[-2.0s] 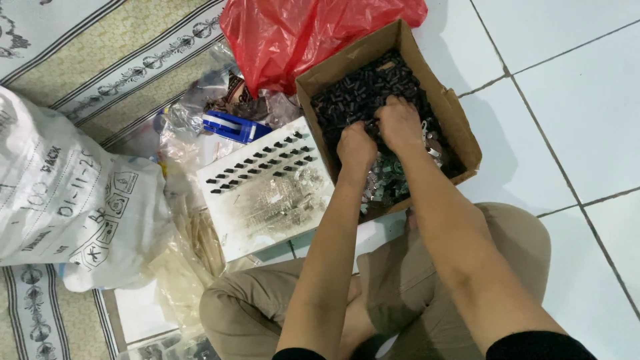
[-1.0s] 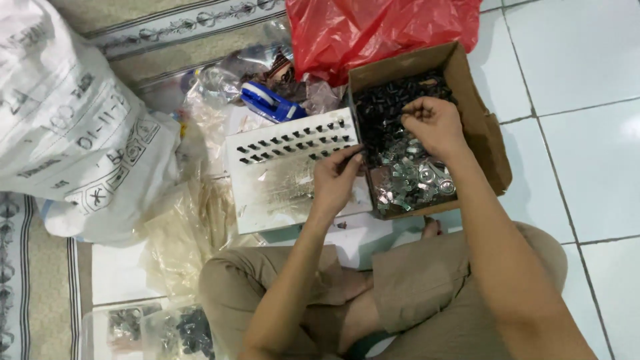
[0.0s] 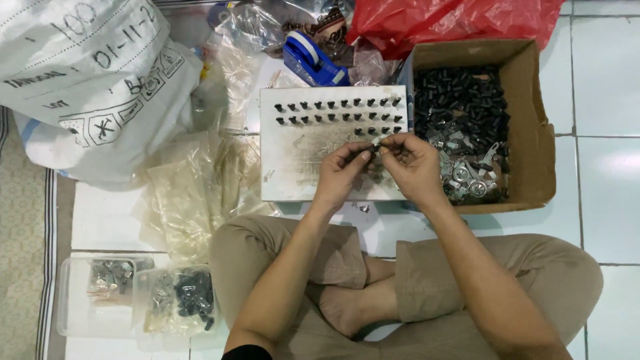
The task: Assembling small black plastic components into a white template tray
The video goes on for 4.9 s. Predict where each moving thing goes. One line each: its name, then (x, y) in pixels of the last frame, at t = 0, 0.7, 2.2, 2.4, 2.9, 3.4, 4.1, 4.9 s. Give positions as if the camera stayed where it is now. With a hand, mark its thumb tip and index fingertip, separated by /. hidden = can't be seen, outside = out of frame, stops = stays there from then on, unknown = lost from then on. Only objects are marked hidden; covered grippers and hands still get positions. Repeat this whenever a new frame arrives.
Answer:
small black plastic component: (373, 149) (376, 151) (346, 131) stops
left hand: (367, 153)/(368, 143) (373, 156)/(376, 148) (356, 163)/(342, 132) (355, 162)/(344, 133) (355, 161)/(341, 132) (370, 159)/(364, 164) (450, 159)/(448, 150) (452, 124)/(455, 120)
right hand: (381, 151)/(384, 141) (380, 154)/(378, 149) (354, 135)/(352, 128) (353, 136)/(351, 128) (355, 135)/(354, 126) (459, 136)/(460, 123) (460, 153)/(465, 147) (474, 140)/(468, 135)

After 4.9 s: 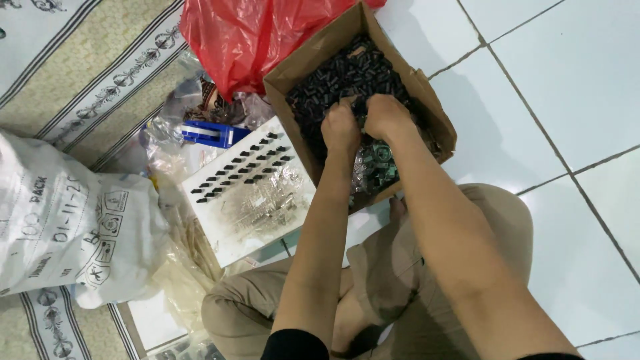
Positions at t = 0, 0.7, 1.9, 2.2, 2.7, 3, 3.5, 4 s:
left hand: (346, 116)/(349, 109) (358, 110)/(355, 108) (334, 145)/(335, 137) (261, 202)/(270, 198) (244, 208)/(245, 199) (253, 204)/(255, 196) (257, 201)/(260, 193) (249, 206)/(249, 199)
right hand: (371, 120)/(370, 114) (372, 107)/(370, 105) (358, 100)/(357, 100) (341, 113)/(338, 113) (258, 204)/(255, 201) stops

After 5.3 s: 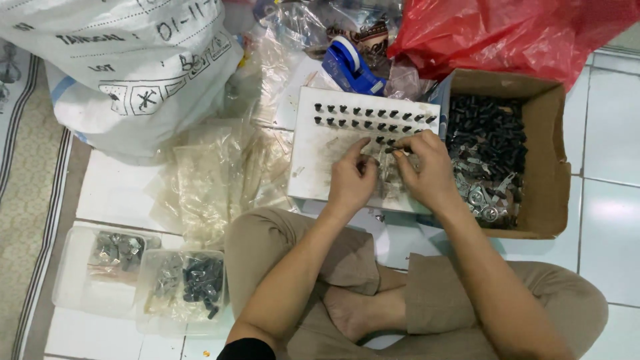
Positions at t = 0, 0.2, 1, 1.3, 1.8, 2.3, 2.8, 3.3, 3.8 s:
small black plastic component: (390, 150) (373, 139) stops
left hand: (371, 161)/(370, 141) (370, 162)/(361, 138) (372, 163)/(362, 137) (375, 168)/(362, 140) (429, 187)/(437, 174) (470, 136)/(473, 128) (477, 129)/(474, 125) (460, 176)/(454, 174) (455, 182)/(450, 178)
right hand: (396, 152)/(396, 146) (379, 141)/(379, 135) (371, 143)/(369, 132) (387, 149)/(391, 141) (474, 197)/(478, 193) (470, 167)/(473, 156) (497, 157)/(492, 153) (478, 158)/(476, 152) (463, 157)/(462, 153)

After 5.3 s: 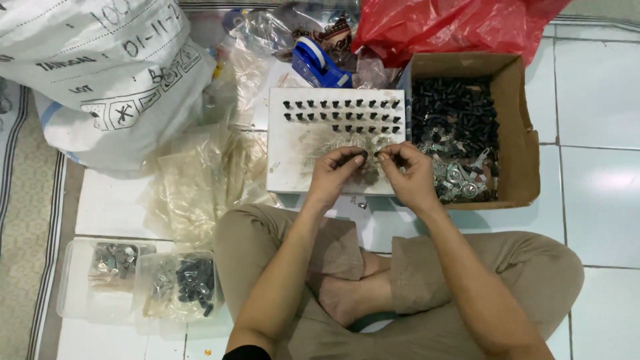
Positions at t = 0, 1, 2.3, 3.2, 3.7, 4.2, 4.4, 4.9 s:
small black plastic component: (363, 154) (369, 156) (321, 127) (323, 128) hidden hidden hidden hidden
left hand: (363, 157)/(362, 149) (367, 159)/(368, 151) (330, 153)/(319, 130) (330, 155)/(317, 131) (405, 179)/(414, 169) (445, 137)/(448, 138) (451, 136)/(454, 136) (446, 135)/(443, 133)
right hand: (380, 157)/(381, 154) (377, 158)/(374, 157) (330, 129)/(329, 124) (331, 136)/(335, 127) (461, 148)/(462, 143) (460, 154)/(462, 149) (465, 150)/(461, 145) (476, 139)/(470, 136)

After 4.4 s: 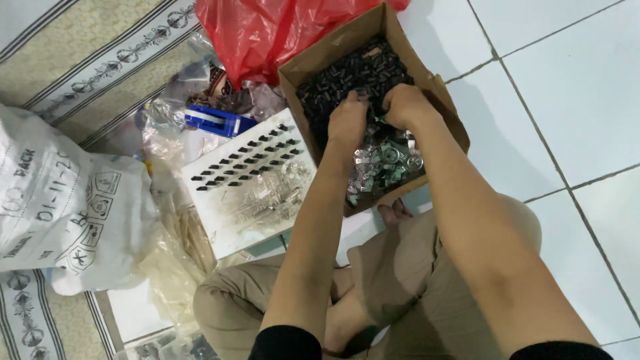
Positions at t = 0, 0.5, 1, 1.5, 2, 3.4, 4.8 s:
left hand: (359, 111)/(366, 108) (357, 112)/(357, 110) (363, 110)/(362, 104) (364, 114)/(366, 111) (361, 122)/(366, 120) (265, 185)/(264, 175) (260, 186)/(255, 178)
right hand: (387, 114)/(382, 110) (380, 104)/(376, 102) (370, 112)/(374, 109) (374, 110)/(374, 108) (383, 116)/(379, 112) (269, 175)/(266, 171) (268, 183)/(266, 183)

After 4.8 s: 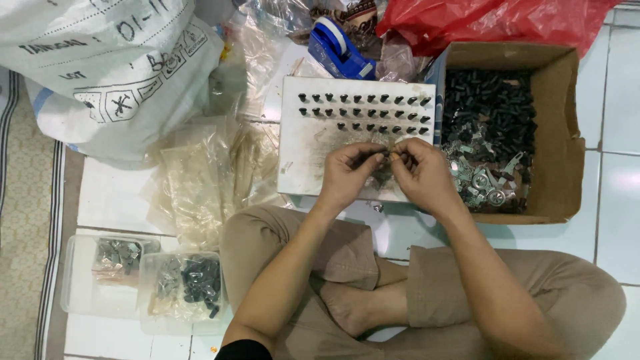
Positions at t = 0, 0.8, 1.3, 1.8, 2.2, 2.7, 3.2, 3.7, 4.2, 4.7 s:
small black plastic component: (386, 153) (370, 141) (325, 128) (327, 128) (330, 130) hidden hidden hidden hidden hidden
left hand: (382, 156)/(381, 145) (364, 149)/(361, 136) (322, 163)/(313, 133) (325, 163)/(317, 133) (331, 162)/(320, 132) (339, 171)/(324, 136) (462, 182)/(462, 164) (481, 112)/(481, 109) (482, 116)/(485, 112) (459, 133)/(459, 129)
right hand: (394, 158)/(391, 156) (373, 146)/(376, 140) (334, 133)/(333, 124) (333, 134)/(333, 125) (341, 141)/(344, 128) (442, 159)/(448, 150) (504, 164)/(507, 155) (488, 148)/(488, 140) (503, 142)/(503, 135) (501, 147)/(496, 142)

